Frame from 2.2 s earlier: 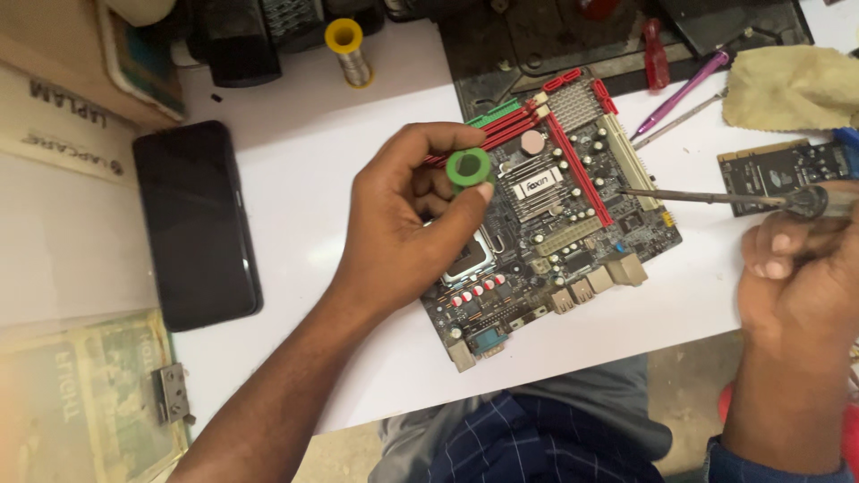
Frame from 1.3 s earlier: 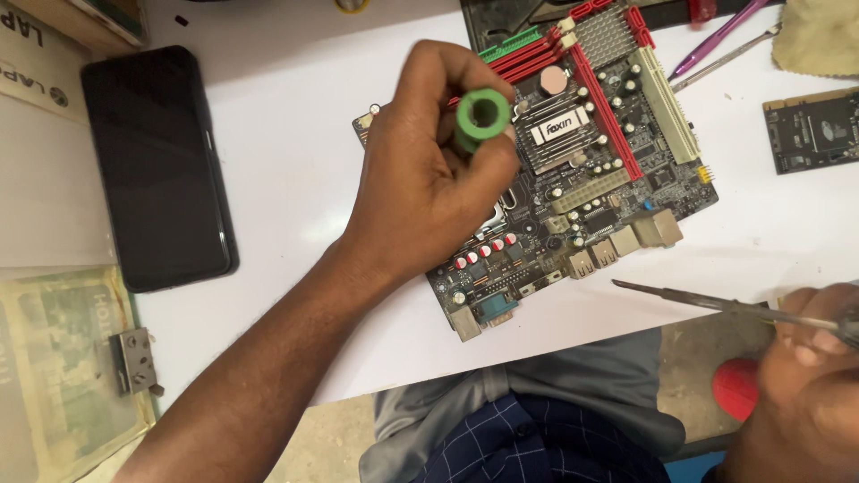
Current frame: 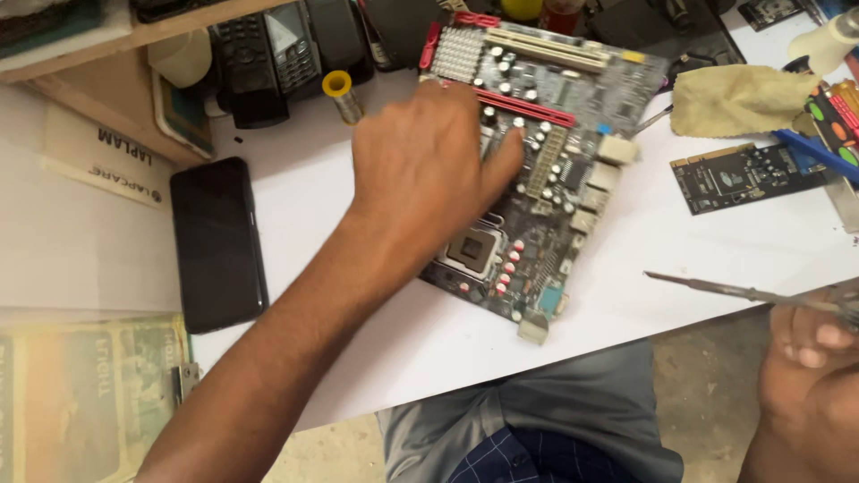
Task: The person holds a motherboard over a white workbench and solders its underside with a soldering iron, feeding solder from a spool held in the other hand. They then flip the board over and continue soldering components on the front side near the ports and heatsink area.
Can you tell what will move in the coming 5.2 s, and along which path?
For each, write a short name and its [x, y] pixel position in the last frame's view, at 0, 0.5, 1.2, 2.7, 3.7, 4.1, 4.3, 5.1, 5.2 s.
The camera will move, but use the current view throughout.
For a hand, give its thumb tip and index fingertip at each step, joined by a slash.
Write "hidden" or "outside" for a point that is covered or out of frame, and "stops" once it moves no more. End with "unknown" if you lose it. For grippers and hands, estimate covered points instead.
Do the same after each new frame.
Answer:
computer motherboard with red slots: [517, 172] [471, 199] [473, 208] stops
soldering iron with grey handle: [785, 299] [735, 262] [762, 301] [756, 301] [757, 306] stops
left hand: [516, 138]/[457, 131] [489, 160]/[429, 137] [494, 196]/[434, 148] stops
right hand: [840, 343]/[829, 354] [835, 271]/[792, 271] outside/[828, 302] outside/[820, 288] outside/[823, 300] outside/[819, 300] outside/[826, 300] stops

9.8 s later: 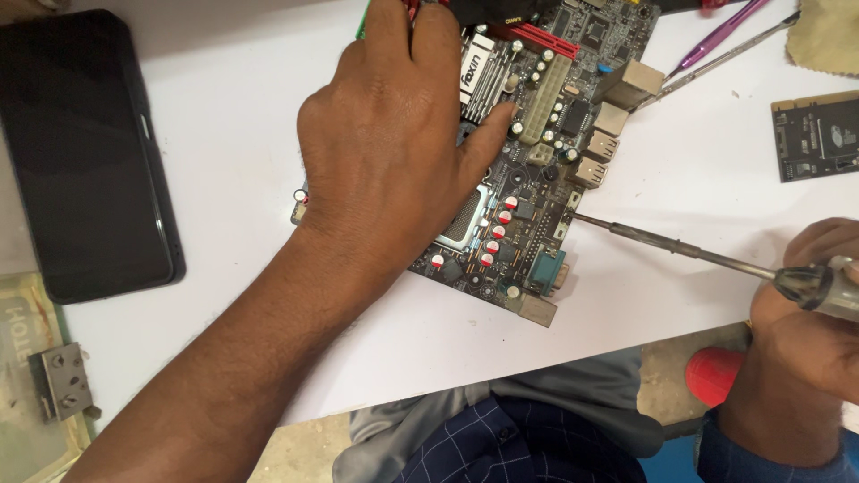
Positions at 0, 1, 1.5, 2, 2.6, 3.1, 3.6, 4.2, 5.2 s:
soldering iron with grey handle: [753, 270] [741, 283] [764, 248] [742, 252] [744, 257] [747, 269] [747, 267] [742, 290] [746, 276]
left hand: [501, 114]/[436, 26] [496, 117]/[432, 29] [494, 126]/[434, 61] [494, 141]/[427, 87] stops
right hand: outside/[824, 272] [845, 298]/[824, 283] outside/[823, 273] [850, 242]/[798, 266] [839, 252]/[797, 268] [833, 275]/[806, 270] [833, 269]/[805, 264] [807, 298]/[797, 290] [843, 285]/[808, 292]

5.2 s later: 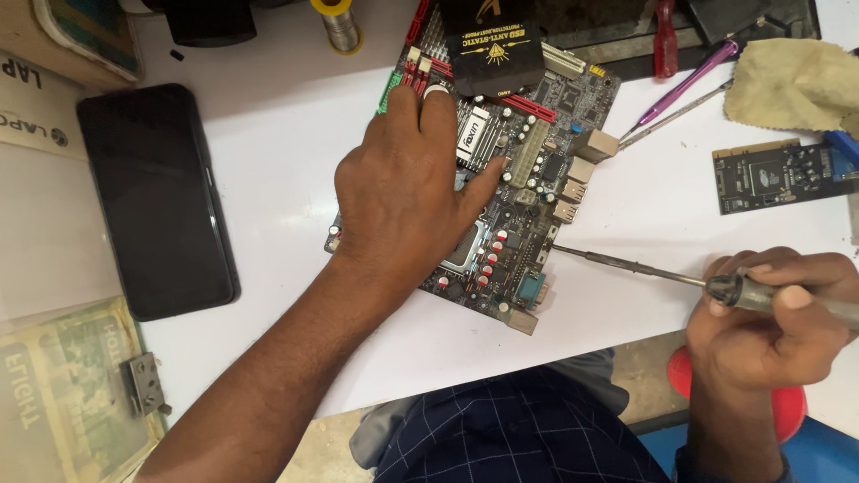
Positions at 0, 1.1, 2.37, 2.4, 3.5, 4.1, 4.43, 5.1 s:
soldering iron with grey handle: [715, 286] [714, 280] [704, 311] [702, 314] [700, 330] [699, 323] [700, 314] [699, 312]
right hand: [795, 295]/[768, 300] [789, 287]/[753, 293] [755, 321]/[756, 318] [749, 325]/[752, 322] [731, 339]/[750, 330] [755, 339]/[752, 325] [752, 327]/[751, 316] [752, 330]/[749, 312]

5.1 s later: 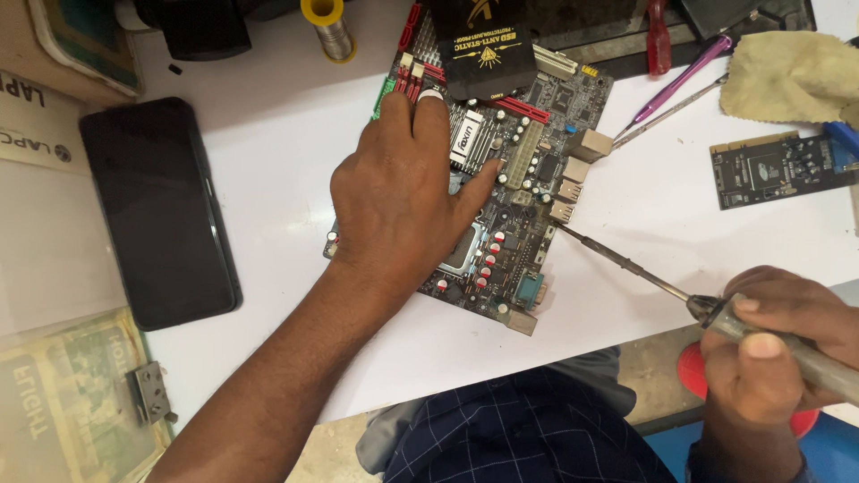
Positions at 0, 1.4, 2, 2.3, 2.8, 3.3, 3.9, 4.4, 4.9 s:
soldering iron with grey handle: [705, 309] [696, 319] [696, 318] [696, 325] [697, 319] [698, 315] [695, 315] [704, 294] [700, 298]
right hand: [759, 325]/[756, 307] [728, 317]/[730, 337] [731, 311]/[729, 340] [719, 318]/[733, 342] [741, 323]/[738, 329] [742, 315]/[735, 332] [738, 318]/[736, 328] [775, 301]/[758, 302] [761, 313]/[751, 323]

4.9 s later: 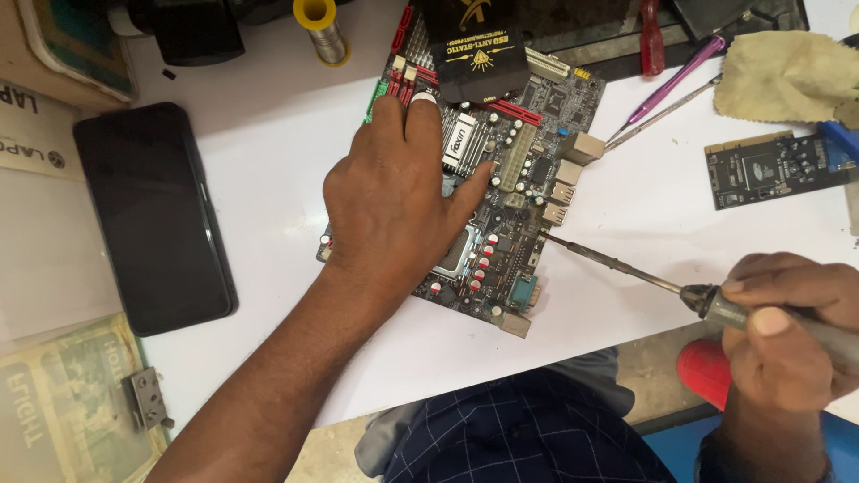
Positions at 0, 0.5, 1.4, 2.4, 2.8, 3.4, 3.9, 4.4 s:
soldering iron with grey handle: [699, 298] [728, 274] [690, 212] [750, 264] [723, 269] [708, 255] stops
right hand: [761, 313]/[750, 323] [814, 274]/[772, 279] [647, 177]/[683, 212] [824, 265]/[785, 273] [778, 248]/[749, 277] [760, 233]/[727, 266] [764, 226]/[731, 263] [765, 225]/[733, 264]

